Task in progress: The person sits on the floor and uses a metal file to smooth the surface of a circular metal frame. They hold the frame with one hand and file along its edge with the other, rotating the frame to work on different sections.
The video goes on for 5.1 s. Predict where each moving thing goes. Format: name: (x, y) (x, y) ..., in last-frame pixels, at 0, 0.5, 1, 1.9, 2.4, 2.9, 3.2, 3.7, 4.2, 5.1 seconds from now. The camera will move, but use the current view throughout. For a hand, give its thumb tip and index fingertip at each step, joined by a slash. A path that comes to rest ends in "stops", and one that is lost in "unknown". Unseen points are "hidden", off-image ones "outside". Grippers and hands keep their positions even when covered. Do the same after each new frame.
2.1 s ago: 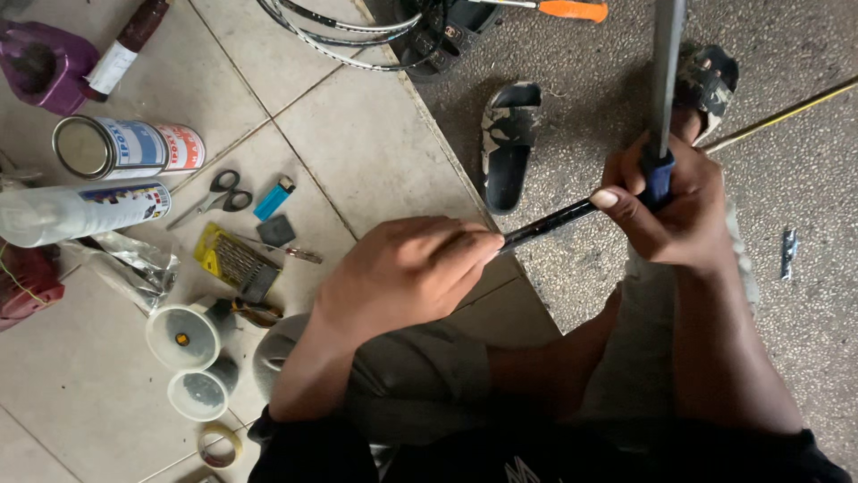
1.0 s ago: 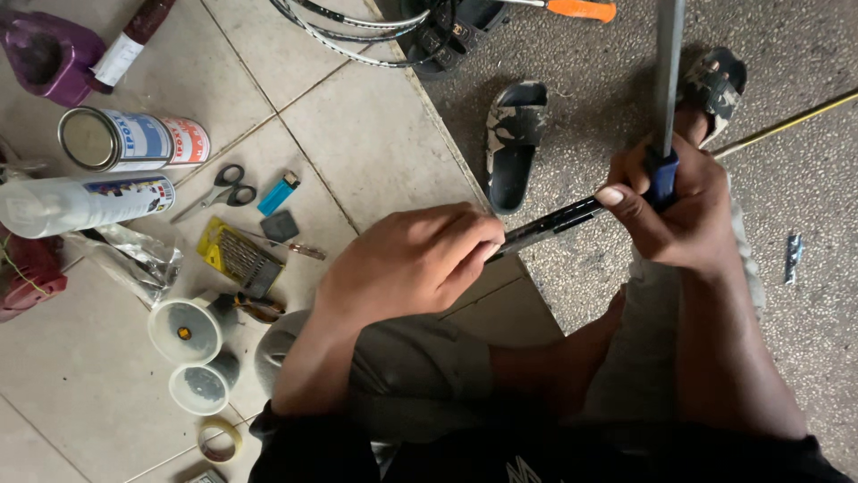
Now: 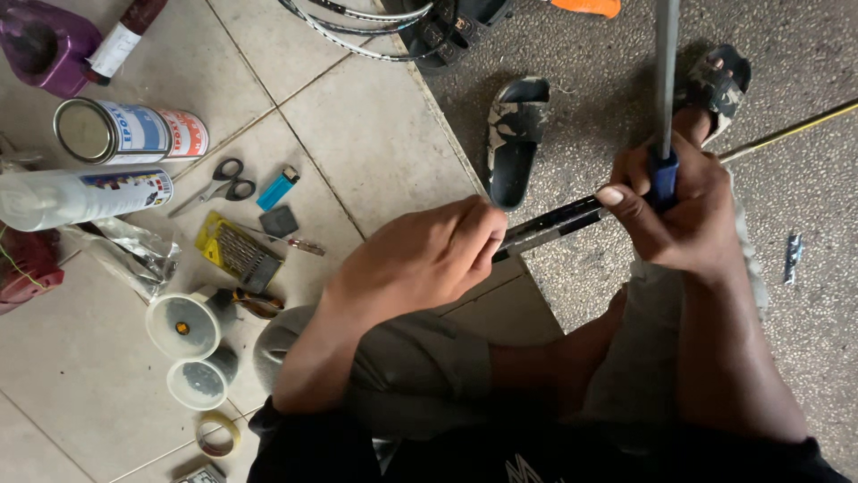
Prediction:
unstrung badminton racket frame: (570, 215) (570, 217) (570, 210) (567, 205) (576, 200) (573, 176) (570, 175) (572, 166) (573, 168) (570, 156)
metal file with blue handle: (664, 101) (680, 100) (711, 96) (714, 90) (732, 91) (701, 96) (698, 98) (691, 103) (684, 110) (663, 110)
left hand: (486, 240)/(479, 247) (484, 256)/(481, 247) (498, 231)/(501, 223) (449, 199)/(446, 215) (502, 223)/(507, 190) (498, 199)/(504, 176) (481, 203)/(505, 163) (502, 170)/(512, 179) (502, 180)/(507, 185) (480, 184)/(500, 160)
right hand: (601, 187)/(646, 196) (611, 192)/(651, 197) (624, 186)/(664, 199) (619, 185)/(661, 196) (638, 165)/(668, 183) (625, 158)/(650, 173) (624, 156)/(651, 172) (624, 148)/(649, 169) (621, 150)/(649, 171) (611, 142)/(629, 192)

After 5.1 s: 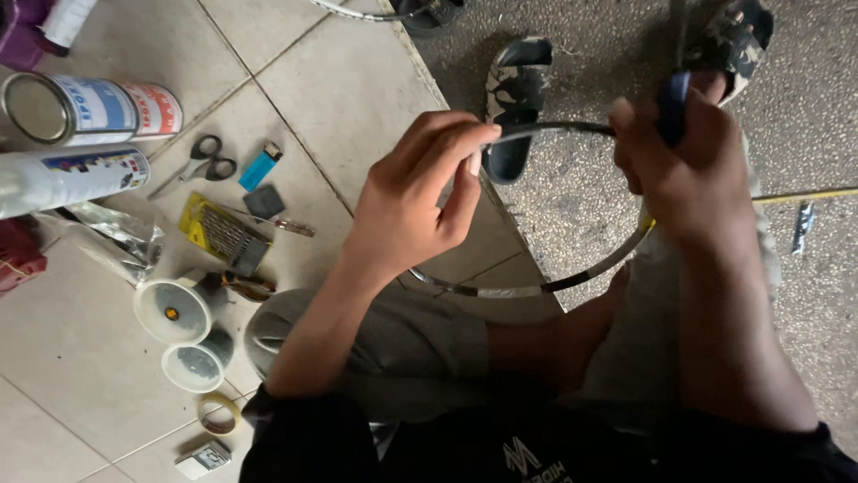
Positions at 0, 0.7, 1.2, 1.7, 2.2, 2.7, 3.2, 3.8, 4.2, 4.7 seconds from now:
unstrung badminton racket frame: (570, 126) (535, 194) (532, 168) (533, 150) (541, 148) (546, 153) (545, 159) (522, 140) (521, 138) (514, 137)
metal file with blue handle: (677, 70) hidden hidden (457, 177) (453, 172) (459, 179) (476, 186) (470, 206) (467, 201) (465, 197)
left hand: (470, 160)/(491, 133) (478, 281)/(439, 291) (460, 234)/(427, 257) (502, 250)/(447, 259) (504, 249)/(454, 259) (500, 242)/(451, 258) (496, 258)/(452, 268) (446, 220)/(427, 251) (438, 197)/(419, 239) (448, 204)/(421, 241)
right hand: (617, 108)/(635, 164) (656, 144)/(629, 143) unknown

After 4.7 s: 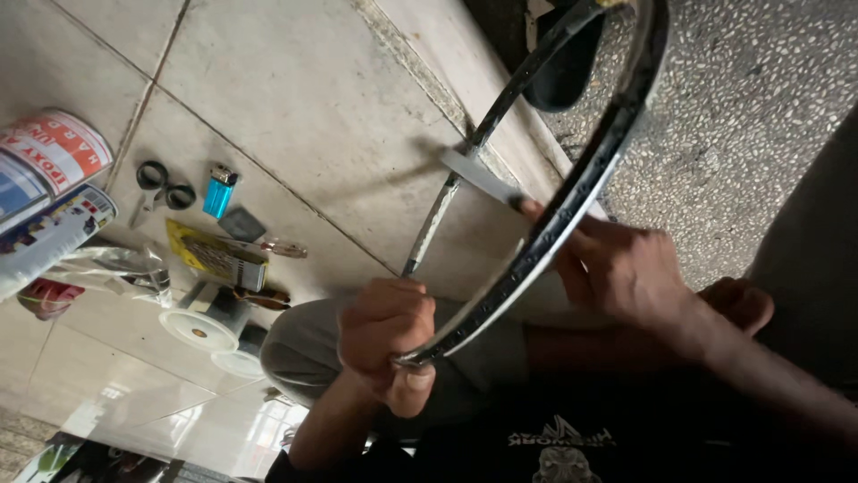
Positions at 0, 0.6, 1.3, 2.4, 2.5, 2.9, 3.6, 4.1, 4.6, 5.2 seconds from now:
unstrung badminton racket frame: (550, 181) (524, 169) (541, 170) (590, 217) (570, 198) (551, 187) (578, 197) (574, 183) (580, 194) (569, 195)
metal file with blue handle: (493, 184) (486, 177) (483, 173) (483, 147) (514, 143) (489, 172) (482, 167) (464, 129) (477, 167) (472, 169)
left hand: (428, 368)/(410, 358) (406, 353)/(414, 338) (421, 347)/(419, 345) (506, 395)/(449, 375) (494, 381)/(435, 370) (475, 371)/(431, 351) (529, 376)/(466, 351) (516, 377)/(452, 352) (540, 372)/(480, 345) (553, 345)/(491, 335)
right hand: (557, 249)/(532, 202) (558, 237)/(536, 220) (548, 233)/(534, 235) (548, 210)/(519, 179) (572, 217)/(550, 181) (548, 227)/(523, 192) (548, 218)/(510, 182) (536, 193)/(503, 156) (548, 214)/(506, 180) (542, 220)/(500, 180)

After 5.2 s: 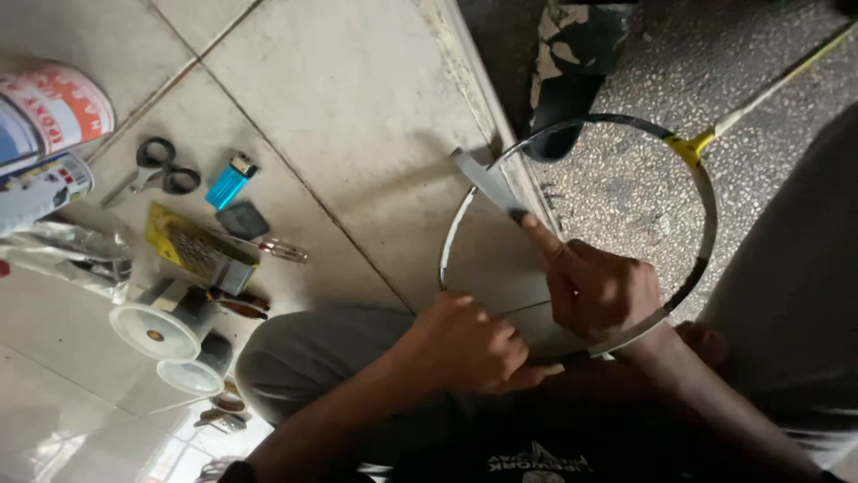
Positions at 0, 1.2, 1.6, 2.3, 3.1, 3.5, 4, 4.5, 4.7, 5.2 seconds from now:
unstrung badminton racket frame: (583, 231) (568, 174) (574, 172) (583, 186) (450, 95) (413, 94) (408, 94) (426, 95) (436, 94) (452, 88)
metal file with blue handle: (499, 195) (490, 161) (503, 183) (498, 178) (491, 153) (503, 183) (481, 148) (494, 181) (487, 159) (495, 174)
left hand: (559, 368)/(494, 356) (433, 326)/(424, 339) (438, 324)/(420, 337) (455, 336)/(425, 345) (315, 247)/(334, 290) (282, 202)/(309, 256) (266, 188)/(305, 246) (283, 198)/(317, 258) (291, 209)/(320, 268) (307, 207)/(329, 265)
right hand: (556, 250)/(526, 208) (551, 240)/(530, 218) (556, 254)/(547, 254) (555, 251)/(522, 201) (557, 220)/(521, 188) (551, 235)/(523, 207) (546, 212)/(516, 184) (550, 238)/(519, 206) (544, 229)/(513, 194) (551, 240)/(521, 202)

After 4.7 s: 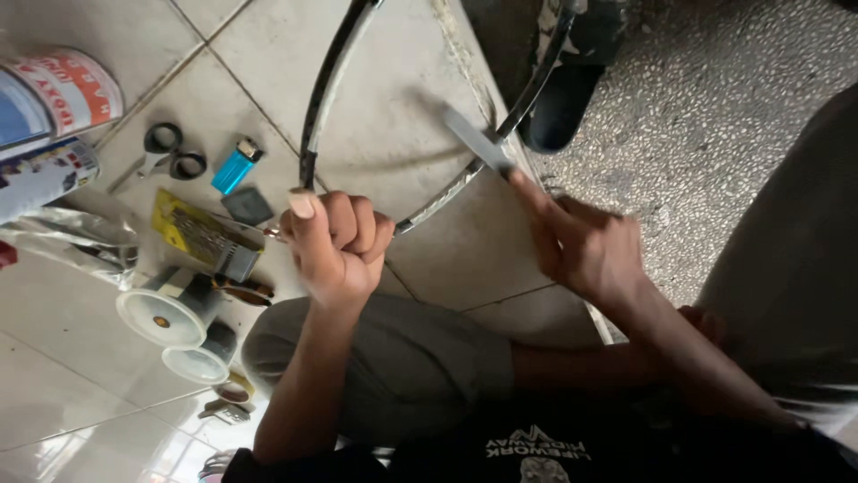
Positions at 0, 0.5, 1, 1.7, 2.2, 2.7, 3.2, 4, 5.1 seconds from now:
unstrung badminton racket frame: (436, 81) (451, 74) (428, 72) (477, 89) (566, 158) (602, 205) (593, 193) (573, 171) (599, 216)
metal file with blue handle: (485, 148) (493, 162) (492, 150) (502, 161) (493, 139) (505, 174) (491, 138) (504, 179) (491, 143)
left hand: (296, 193)/(324, 253) (311, 192)/(333, 250) (288, 168)/(316, 232) (368, 217)/(379, 274) (455, 283)/(434, 309) (529, 362)/(469, 347) (513, 342)/(448, 340) (459, 293)/(421, 318) (543, 372)/(480, 348)
right hand: (543, 216)/(511, 182) (550, 227)/(519, 189) (550, 213)/(524, 181) (547, 225)/(522, 191) (552, 226)/(539, 220) (550, 232)/(525, 200) (541, 206)/(520, 177) (549, 244)/(552, 261) (544, 218)/(517, 180)

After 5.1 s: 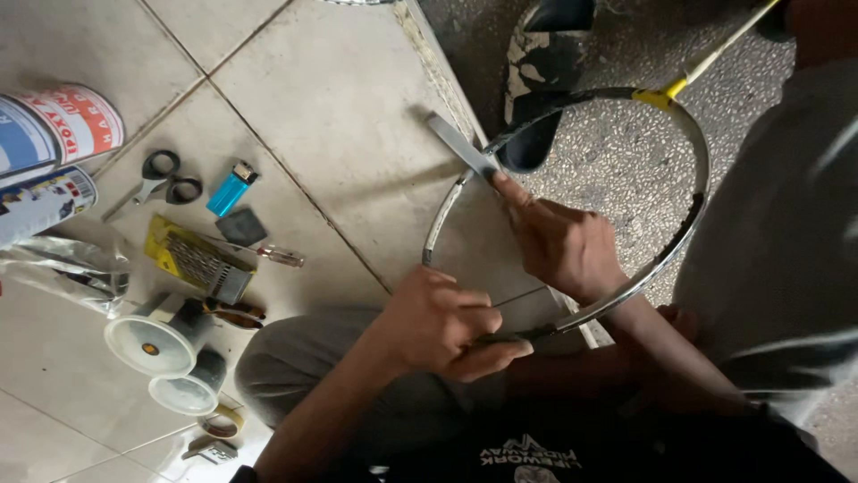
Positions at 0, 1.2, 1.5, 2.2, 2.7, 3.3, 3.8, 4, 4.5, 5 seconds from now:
unstrung badminton racket frame: (570, 208) (565, 220) (566, 221) (514, 159) (401, 88) (394, 86) (411, 90) (424, 98) (430, 89) (545, 183)
metal file with blue handle: (471, 153) (485, 180) (488, 188) (476, 180) (464, 149) (469, 160) (473, 166) (459, 147) (481, 180) (474, 158)
left hand: (530, 353)/(471, 339) (546, 347)/(495, 330) (547, 347)/(499, 330) (427, 282)/(418, 312) (289, 182)/(312, 222) (270, 165)/(305, 219) (286, 184)/(316, 239) (297, 196)/(320, 249) (308, 195)/(332, 249) (449, 283)/(406, 311)
right hand: (524, 219)/(496, 185) (528, 234)/(507, 206) (532, 245)/(508, 207) (531, 243)/(507, 230) (521, 207)/(496, 178) (524, 213)/(501, 183) (527, 221)/(499, 187) (520, 208)/(493, 180) (527, 228)/(505, 196) (534, 229)/(517, 220)

